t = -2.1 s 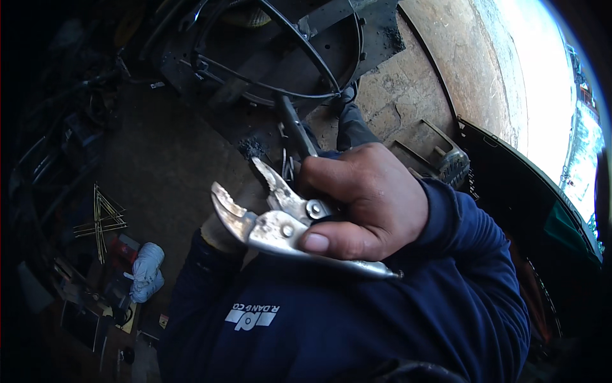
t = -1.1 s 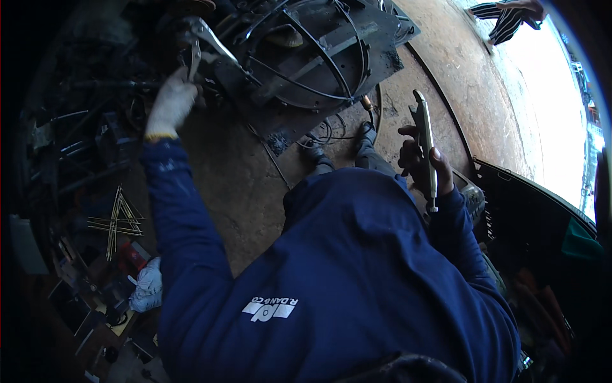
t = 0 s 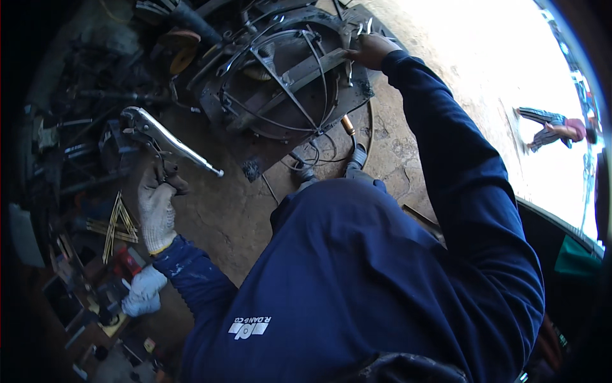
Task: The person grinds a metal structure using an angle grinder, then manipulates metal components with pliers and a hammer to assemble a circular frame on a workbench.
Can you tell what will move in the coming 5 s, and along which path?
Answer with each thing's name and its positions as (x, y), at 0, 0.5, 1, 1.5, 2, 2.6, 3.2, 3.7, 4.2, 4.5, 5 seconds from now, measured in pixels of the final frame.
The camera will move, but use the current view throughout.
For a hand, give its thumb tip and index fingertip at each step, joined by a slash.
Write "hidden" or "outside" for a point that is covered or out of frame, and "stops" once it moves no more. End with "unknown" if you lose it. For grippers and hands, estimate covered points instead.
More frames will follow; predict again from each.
dark steel locking pliers: (164, 142) (270, 152) (300, 111) (274, 151) (265, 154) (269, 149) (271, 142) (275, 142) (289, 163) (324, 161) (355, 119)
left hand: (169, 186)/(170, 163) (271, 192)/(278, 164) (263, 164)/(280, 142) (275, 199)/(262, 176) (256, 161)/(248, 124) (270, 152)/(267, 126) (265, 146)/(274, 126) (270, 146)/(281, 132) (292, 148)/(302, 142) (326, 157)/(335, 131) (332, 98)/(344, 88)
right hand: (344, 53)/(363, 50) (340, 119)/(306, 100) (294, 144)/(297, 130) (267, 146)/(245, 159) (265, 143)/(248, 145) (292, 126)/(238, 138) (305, 126)/(247, 131) (310, 124)/(250, 140) (281, 174)/(275, 166) (315, 187)/(334, 151) (412, 147)/(377, 101)

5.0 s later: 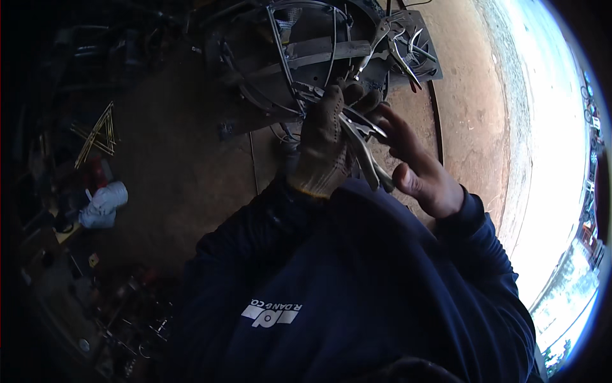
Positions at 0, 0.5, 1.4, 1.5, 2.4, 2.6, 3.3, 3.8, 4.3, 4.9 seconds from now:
dark steel locking pliers: (346, 120) (323, 96) (297, 84) (302, 86) (302, 78) (304, 79) (306, 81) (300, 82) (307, 70) (310, 78)
left hand: (331, 88)/(352, 82) (341, 70)/(373, 72) (325, 68)/(356, 66) (338, 69)/(357, 65) (342, 65)/(366, 63) (344, 66)/(366, 64) (351, 58)/(375, 60) (352, 83)/(367, 83) (315, 115)/(271, 66) (309, 107)/(279, 77)
right hand: (390, 182)/(382, 110) (371, 179)/(390, 80) (371, 134)/(356, 59) (380, 131)/(357, 60) (380, 143)/(364, 55) (382, 136)/(366, 54) (382, 126)/(362, 66) (379, 124)/(366, 64) (374, 126)/(361, 58) (353, 111)/(341, 65)

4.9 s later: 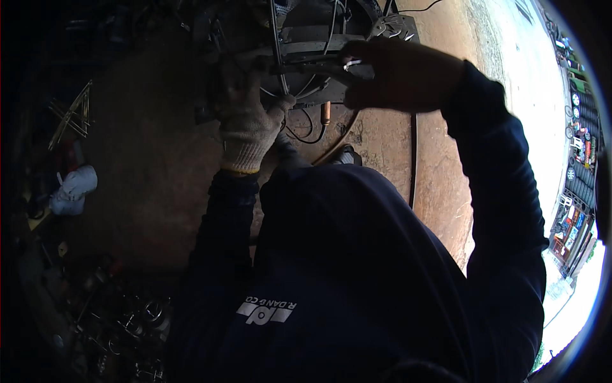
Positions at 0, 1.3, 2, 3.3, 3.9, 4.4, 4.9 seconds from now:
dark steel locking pliers: (320, 69) (176, 26) (228, 10) (222, 24) stops
metal-handled hammer: hidden hidden hidden outside (357, 160) (272, 145) (278, 156)
left hand: (295, 100)/(270, 65) (189, 55)/(210, 38) (257, 9)/(268, 5) outside (268, 146)/(293, 136) (270, 75)/(337, 87) (270, 73)/(334, 90)
right hand: (346, 109)/(339, 60) (384, 155)/(381, 129) (342, 173)/(354, 166) (275, 174)/(292, 169) (322, 144)/(346, 117) (265, 146)/(259, 134) (271, 148)/(267, 134)

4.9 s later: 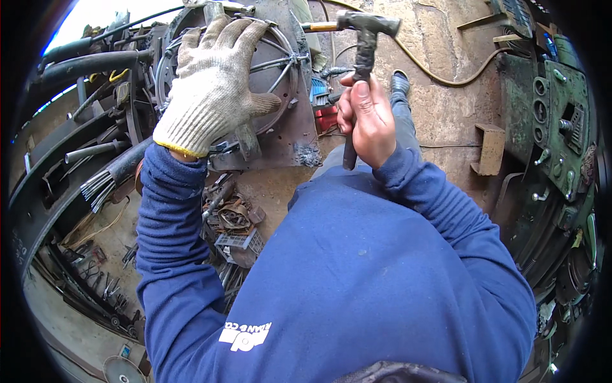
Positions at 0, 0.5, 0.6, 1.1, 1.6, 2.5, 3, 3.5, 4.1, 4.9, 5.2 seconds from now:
dark steel locking pliers: (222, 148) (222, 148) (222, 148) (222, 148) (222, 148) (222, 148) (222, 148) (222, 148) (222, 148) (212, 137) (197, 147)
metal-handled hammer: (362, 77) (320, 91) (330, 90) (340, 88) (342, 91) (349, 91) (348, 93) (273, 127) (161, 126) (167, 105) (167, 105)
left hand: (260, 92)/(265, 21) (259, 88)/(264, 23) (258, 89)/(264, 24) (262, 88)/(264, 23) (267, 86)/(264, 23) (267, 82)/(262, 19) (267, 83)/(262, 19) (297, 168)/(253, 117) (178, 129)/(168, 119) (217, 111)/(192, 101) (198, 113)/(189, 102)
right hand: (350, 84)/(334, 89) (331, 100)/(321, 106) (331, 99)/(319, 105) (339, 100)/(324, 105) (331, 100)/(321, 105) (335, 99)/(328, 101) (341, 94)/(333, 104) (286, 116)/(269, 108) (289, 153)/(286, 123) (316, 137)/(318, 112) (319, 140)/(320, 116)

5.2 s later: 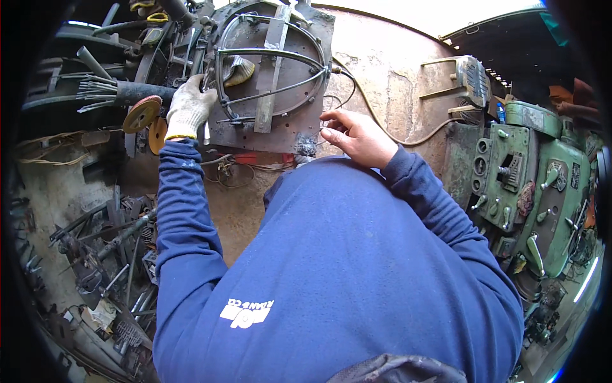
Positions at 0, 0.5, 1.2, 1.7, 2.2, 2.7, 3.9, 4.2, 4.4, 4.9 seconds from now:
dark steel locking pliers: (207, 110) (167, 101) (363, 35) (363, 23) (347, 24) (333, 26) (352, 7) (364, 11) (365, 17) (368, 19)
left hand: (209, 89)/(202, 78) (168, 108)/(162, 85) (351, 46)/(353, 42) (341, 40)/(347, 35) (339, 32)/(344, 28) (331, 36)/(337, 28) (329, 50)/(323, 16) (353, 33)/outside (342, 35)/(323, 16) (347, 39)/outside
right hand: (322, 133)/(322, 119) (319, 137)/(315, 124) (401, 45)/(379, 35) (421, 99)/outside (393, 70)/outside (377, 58)/outside (359, 34)/outside (350, 16)/outside (352, 19)/outside (361, 17)/outside

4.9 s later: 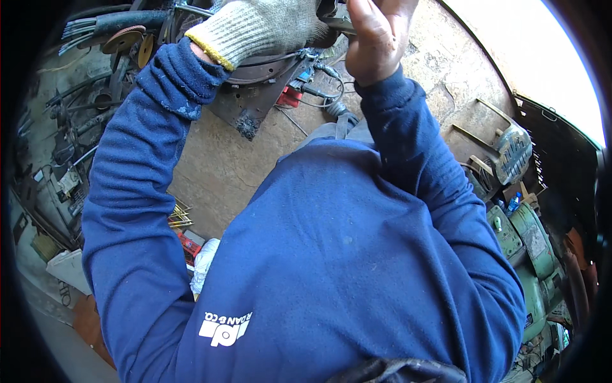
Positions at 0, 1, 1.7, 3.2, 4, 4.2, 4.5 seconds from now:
dark steel locking pliers: (331, 16) (348, 5) (330, 6) (351, 5) (345, 4) (339, 4) (310, 15)
left hand: (348, 28)/outside (333, 33)/outside (343, 30)/outside (337, 26)/outside (338, 26)/outside (332, 28)/outside (285, 50)/(283, 17)
right hand: (358, 7)/outside outside outside outside (405, 67)/outside (378, 1)/outside outside

